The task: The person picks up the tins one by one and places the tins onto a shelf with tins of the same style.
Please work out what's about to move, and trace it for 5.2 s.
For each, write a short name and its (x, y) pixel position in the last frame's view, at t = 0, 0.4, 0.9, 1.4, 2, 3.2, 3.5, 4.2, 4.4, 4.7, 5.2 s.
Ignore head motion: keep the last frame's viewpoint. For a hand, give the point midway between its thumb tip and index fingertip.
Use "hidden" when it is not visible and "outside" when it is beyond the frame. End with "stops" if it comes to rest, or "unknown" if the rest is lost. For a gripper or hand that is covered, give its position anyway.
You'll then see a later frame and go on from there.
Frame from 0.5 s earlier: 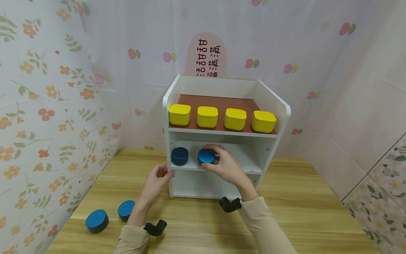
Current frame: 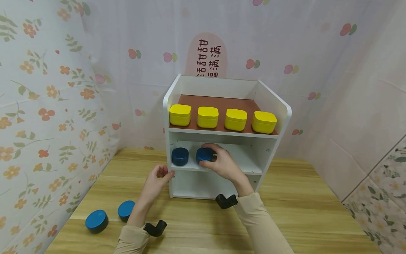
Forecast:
right hand: (202, 155) (201, 155) (201, 155) (202, 155) (200, 154) (243, 164) (260, 168) (267, 182) (265, 183) (262, 185) (262, 183)

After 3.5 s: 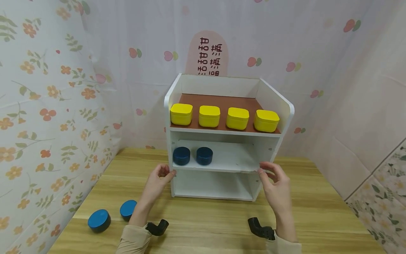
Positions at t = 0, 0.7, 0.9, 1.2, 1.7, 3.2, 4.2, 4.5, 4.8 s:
left hand: (175, 173) (175, 173) (175, 172) (174, 173) (175, 172) (143, 185) (105, 203) (103, 206) (102, 213)
right hand: (263, 168) (270, 181) (267, 182) (264, 184) stops

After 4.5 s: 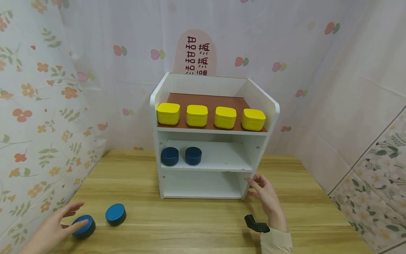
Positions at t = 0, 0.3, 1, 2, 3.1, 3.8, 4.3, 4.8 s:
round blue tin: (83, 226) (84, 228) (85, 225) (127, 197) (198, 175) (220, 153) (219, 154) (217, 155)
left hand: (86, 211) (86, 218) (93, 221) (135, 195) (206, 176) (227, 155) (226, 156) (224, 157)

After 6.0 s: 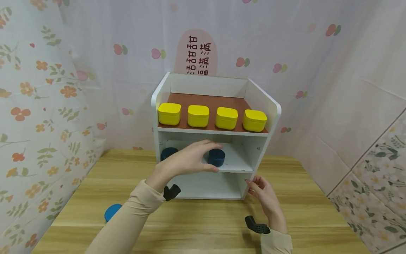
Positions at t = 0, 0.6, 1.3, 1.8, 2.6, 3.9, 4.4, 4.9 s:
round blue tin: (114, 214) (114, 214) (114, 214) (115, 214) (116, 215) (152, 200) (169, 197) (192, 192)
left hand: (222, 160) (174, 178) (125, 196) (119, 211) (120, 214) (158, 199) (175, 196) (198, 193)

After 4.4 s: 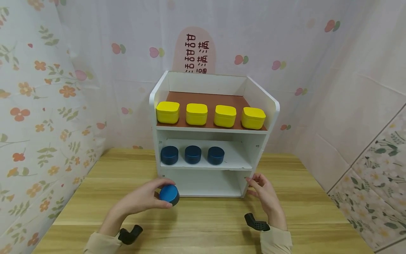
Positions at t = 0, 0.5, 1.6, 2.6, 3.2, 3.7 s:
round blue tin: (169, 195) (191, 190) (238, 160) (242, 155) stops
left hand: (175, 195) (197, 191) (245, 162) (248, 157) (248, 156) (248, 153)

